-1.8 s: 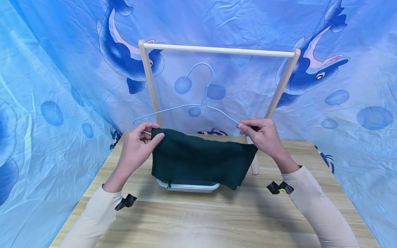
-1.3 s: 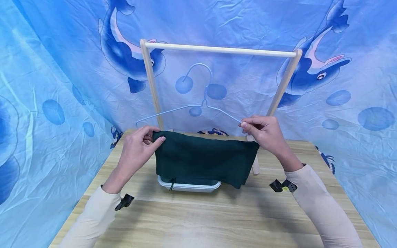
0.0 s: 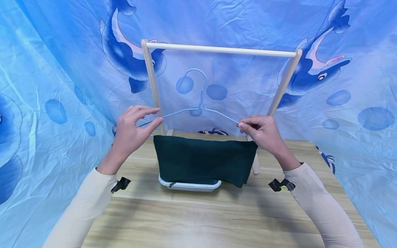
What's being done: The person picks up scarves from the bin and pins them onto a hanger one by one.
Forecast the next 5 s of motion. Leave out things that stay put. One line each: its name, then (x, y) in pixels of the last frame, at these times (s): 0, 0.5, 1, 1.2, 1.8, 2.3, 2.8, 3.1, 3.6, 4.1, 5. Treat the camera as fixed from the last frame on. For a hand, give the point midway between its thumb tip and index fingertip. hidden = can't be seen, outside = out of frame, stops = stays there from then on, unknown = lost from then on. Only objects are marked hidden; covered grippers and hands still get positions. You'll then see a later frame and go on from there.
light blue wire hanger: (202, 109) (201, 109) (202, 109) (202, 108) (203, 107) (203, 107) (203, 104) stops
left hand: (155, 116) (163, 117) (162, 120) (161, 119) (161, 117) (160, 116) (160, 114) stops
right hand: (236, 125) (236, 126) (237, 124) (238, 124) (239, 123) (256, 119) (283, 130) (288, 144) (288, 158) (285, 160) (287, 156)

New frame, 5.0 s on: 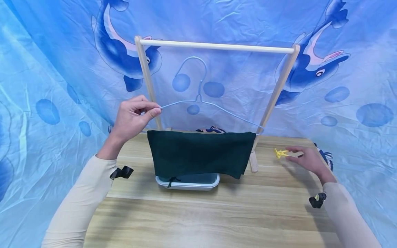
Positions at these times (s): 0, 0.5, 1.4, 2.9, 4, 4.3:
yellow clothespin: (282, 153) (284, 138) (269, 133) (170, 126) (160, 130) (159, 134)
right hand: (285, 154) (288, 139) (273, 133) (168, 125) (156, 125) (153, 128)

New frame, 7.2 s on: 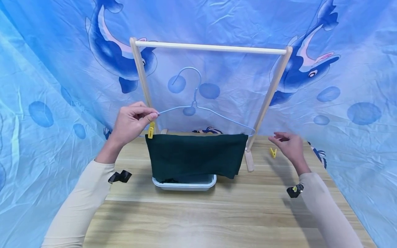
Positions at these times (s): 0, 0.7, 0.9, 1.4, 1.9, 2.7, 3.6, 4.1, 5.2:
yellow clothespin: (274, 153) (274, 153) (274, 153) (272, 149) (271, 143) (271, 143) (264, 135) (254, 135) (240, 146)
right hand: (270, 135) (271, 148) (271, 148) (268, 150) (269, 144) (270, 143) (272, 134) (264, 133) (252, 136)

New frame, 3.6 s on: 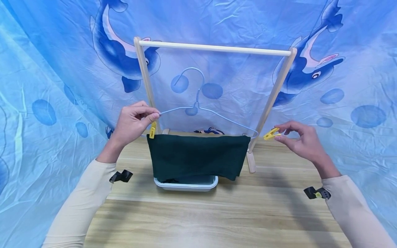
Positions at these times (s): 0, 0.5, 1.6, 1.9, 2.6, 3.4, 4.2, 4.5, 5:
yellow clothespin: (271, 134) (263, 133) (253, 138) (250, 138) (251, 136) (251, 138) (248, 141) stops
right hand: (275, 135) (267, 134) (255, 137) (252, 138) (251, 136) (255, 125) (223, 122) stops

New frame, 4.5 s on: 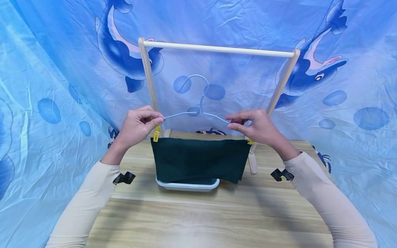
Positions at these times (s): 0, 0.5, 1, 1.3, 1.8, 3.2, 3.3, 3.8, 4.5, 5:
light blue wire hanger: (201, 113) (205, 113) (207, 114) (208, 114) (213, 109) (255, 93) (258, 90) (274, 75) (270, 67) (262, 75)
dark green scarf: (200, 160) (201, 160) (203, 162) (206, 162) (209, 159) (246, 150) (249, 147) (260, 138) (260, 127) (253, 130)
yellow clothespin: (157, 134) (158, 134) (161, 135) (163, 136) (166, 129) (203, 112) (207, 108) (221, 93) (226, 83) (222, 89)
yellow clothespin: (251, 142) (253, 144) (255, 144) (257, 145) (264, 143) (308, 142) (312, 140) (325, 130) (315, 120) (303, 124)
left hand: (159, 120) (162, 121) (165, 122) (167, 123) (171, 117) (151, 98) (151, 98) (151, 100) (152, 103) (151, 103)
right hand: (225, 123) (227, 125) (230, 127) (231, 125) (237, 124) (280, 111) (284, 108) (298, 94) (290, 85) (281, 91)

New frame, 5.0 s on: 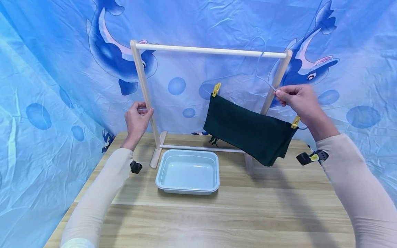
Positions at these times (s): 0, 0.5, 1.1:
light blue wire hanger: (255, 76) (249, 82) (246, 85)
dark green scarf: (248, 130) (245, 132) (240, 134)
yellow clothespin: (296, 123) (289, 127) (284, 131)
right hand: (274, 91) (269, 97) (263, 102)

